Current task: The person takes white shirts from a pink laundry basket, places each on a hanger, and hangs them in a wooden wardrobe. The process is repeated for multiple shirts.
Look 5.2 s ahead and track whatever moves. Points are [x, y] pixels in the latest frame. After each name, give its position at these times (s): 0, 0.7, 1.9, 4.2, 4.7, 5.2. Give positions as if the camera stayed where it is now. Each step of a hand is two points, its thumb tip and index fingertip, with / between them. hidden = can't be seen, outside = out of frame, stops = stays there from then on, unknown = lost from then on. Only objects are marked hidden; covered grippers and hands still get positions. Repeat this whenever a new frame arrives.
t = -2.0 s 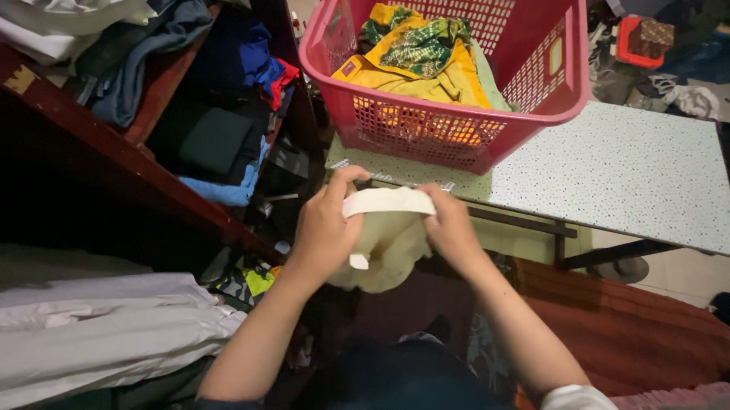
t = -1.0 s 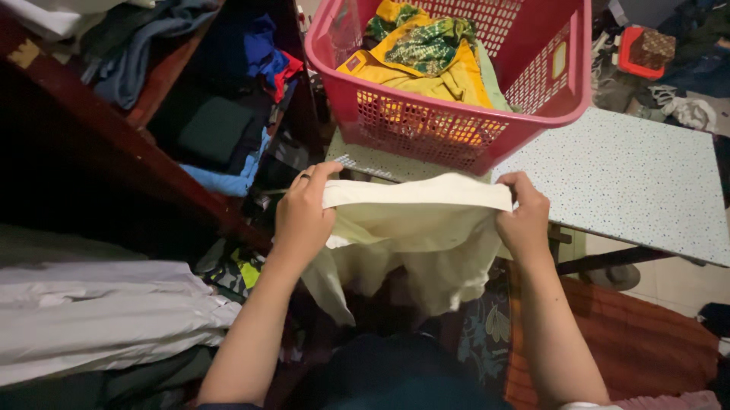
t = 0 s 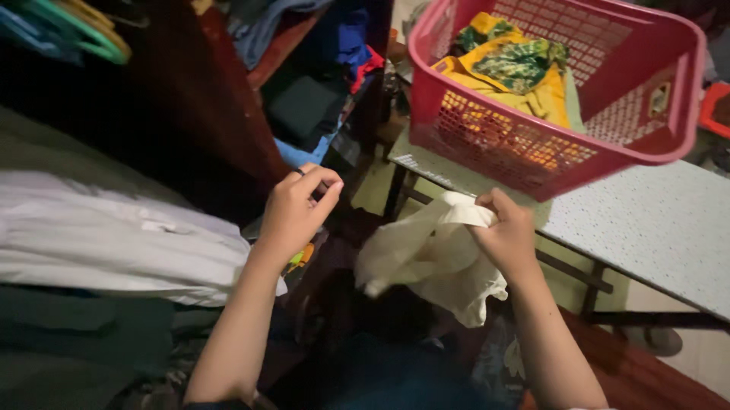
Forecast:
cream white shirt: [436, 253] [372, 248] [383, 251] [337, 239] [359, 249] [380, 246]
left hand: [339, 186]/[338, 182] [79, 78]/[12, 56] outside unknown
right hand: [466, 214]/[478, 206] [394, 193]/[409, 184] [398, 194]/[410, 187] [352, 178]/[368, 170] [364, 181]/[380, 174] [391, 183]/[407, 177]

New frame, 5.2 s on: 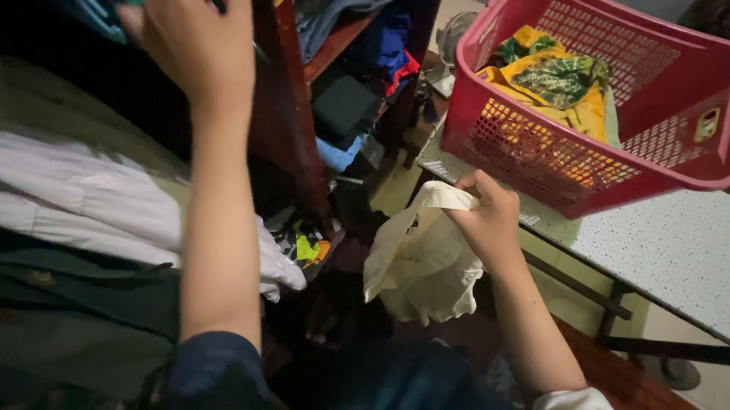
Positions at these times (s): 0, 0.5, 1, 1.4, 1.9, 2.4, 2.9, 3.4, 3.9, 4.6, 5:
cream white shirt: [424, 255] [443, 258] [511, 277] [544, 289] [524, 292] [515, 295] [510, 284] [497, 272] [513, 280] [528, 291] [521, 271]
black plastic hanger: hidden [313, 93] [481, 155] [626, 163] [589, 222] [516, 205] [476, 204] [491, 200] [477, 208] [473, 260] [497, 247]
left hand: outside/[215, 6] [350, 138]/[350, 130] [502, 242]/[502, 231] [532, 245]/[540, 225] [514, 249]/[526, 204] [507, 262]/[495, 231] [462, 238]/[464, 232] [471, 225]/[474, 212] [463, 223]/[453, 217] [474, 257]/[464, 263] [503, 252]/[494, 249]
right hand: [441, 194]/[458, 190] [474, 202]/[489, 201] [532, 226]/[545, 222] [604, 239]/[590, 220] [576, 261]/[563, 253] [560, 253]/[575, 250] [587, 258]/[615, 267] [561, 274]/[563, 276] [574, 253]/[573, 263] [584, 264]/[583, 257] [530, 280]/[537, 265]

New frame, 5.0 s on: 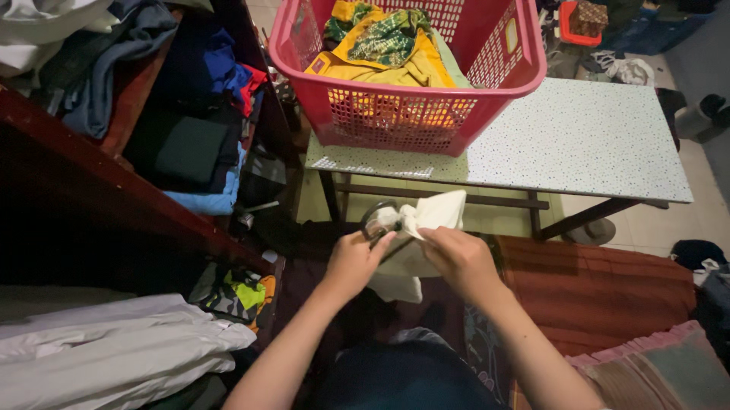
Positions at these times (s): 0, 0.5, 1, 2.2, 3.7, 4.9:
cream white shirt: [413, 245] [408, 231] [412, 271] [384, 271] [355, 278] [346, 295]
black plastic hanger: [386, 231] [373, 233] [388, 240] [348, 237] [361, 214] [326, 249]
left hand: [391, 236]/[387, 234] [376, 236]/[376, 232] [387, 251]/[385, 244] [342, 266]/[326, 253] [260, 318]/[258, 299] [293, 279]/[279, 297]
right hand: [424, 248]/[423, 233] [420, 246]/[422, 231] [407, 245]/[431, 220] [372, 237]/[378, 214] [389, 191]/[382, 178] [354, 237]/[370, 232]

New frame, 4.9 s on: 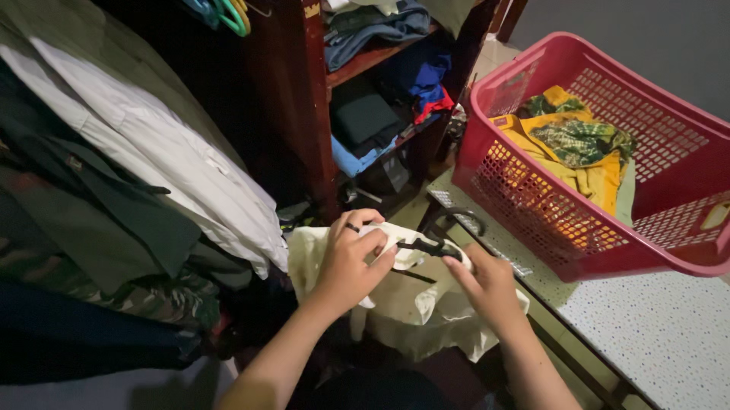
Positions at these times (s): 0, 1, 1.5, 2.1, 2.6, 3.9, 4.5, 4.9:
cream white shirt: [411, 294] [404, 275] [406, 269] [410, 270] [391, 264] [409, 242] stops
black plastic hanger: [424, 249] [416, 234] [456, 219] [472, 223] [469, 212] [394, 189] stops
left hand: [392, 246]/[374, 249] [372, 231]/[368, 212] [319, 229]/[318, 208] [319, 256]/[319, 240] [274, 221]/[277, 202] [361, 205]/[352, 201] [369, 214]/[362, 211] [371, 213]/[366, 212]
right hand: [446, 261]/[459, 268] [460, 252]/[477, 242] [504, 230]/[522, 225] [521, 232]/[539, 234] [518, 225]/[531, 225] [489, 247]/[482, 245] [445, 253]/[448, 245] [445, 252]/[444, 245]

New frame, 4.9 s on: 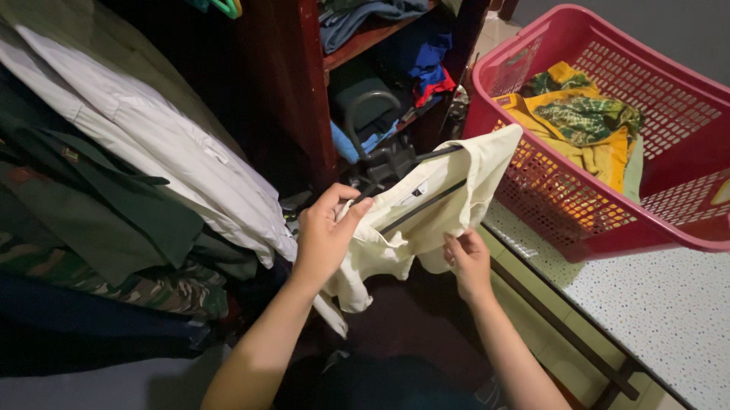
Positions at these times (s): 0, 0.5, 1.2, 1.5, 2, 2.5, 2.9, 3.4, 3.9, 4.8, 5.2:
cream white shirt: [408, 225] [414, 228] [422, 227] [418, 227] [413, 225] [382, 243] [388, 250] [410, 247] [395, 254] [408, 259] [410, 249]
black plastic hanger: [391, 177] [389, 176] [403, 187] [400, 188] [408, 190] [357, 170] [364, 185] [405, 205] [376, 197] [420, 220] [420, 217]
left hand: [370, 201]/[364, 200] [370, 202]/[365, 202] [385, 214]/[382, 212] [382, 215]/[381, 213] [394, 224]/[395, 218] [353, 226]/[339, 194] [348, 223]/[336, 205] [418, 288]/[405, 249] [378, 242]/[364, 228] [414, 278]/[411, 267] [408, 269]/[410, 264]
right hand: [449, 238]/[448, 232] [434, 243]/[429, 240] [413, 261]/[410, 257] [407, 260]/[404, 258] [395, 254]/[400, 243] [431, 248]/[425, 236] [436, 255]/[430, 242] [401, 280]/[406, 263] [442, 260]/[437, 250] [423, 273]/[417, 264] [420, 280]/[415, 265]

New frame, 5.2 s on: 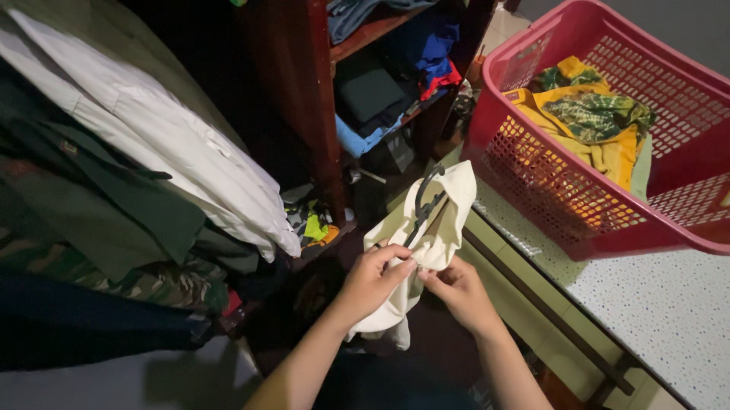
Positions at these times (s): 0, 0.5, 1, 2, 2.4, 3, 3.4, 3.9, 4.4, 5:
black plastic hanger: [424, 213] [417, 208] [387, 190] [414, 202] [411, 202] [416, 205] [416, 207] stops
left hand: [411, 265]/[413, 260] [415, 261]/[417, 260] [385, 239]/[385, 238] [414, 255]/[413, 251] [410, 255]/[409, 252] [409, 256]/[409, 250] [405, 255]/[406, 252] [412, 259]/[412, 257] [416, 261]/[413, 259] [421, 262]/[419, 258]
right hand: [423, 276]/[418, 261] [420, 272]/[422, 255] [467, 242]/[463, 233] [423, 250]/[421, 235] [419, 256]/[419, 243] [422, 257]/[425, 247] [421, 260]/[421, 245] [420, 261]/[425, 250] [425, 261]/[428, 252] [432, 258]/[438, 249]

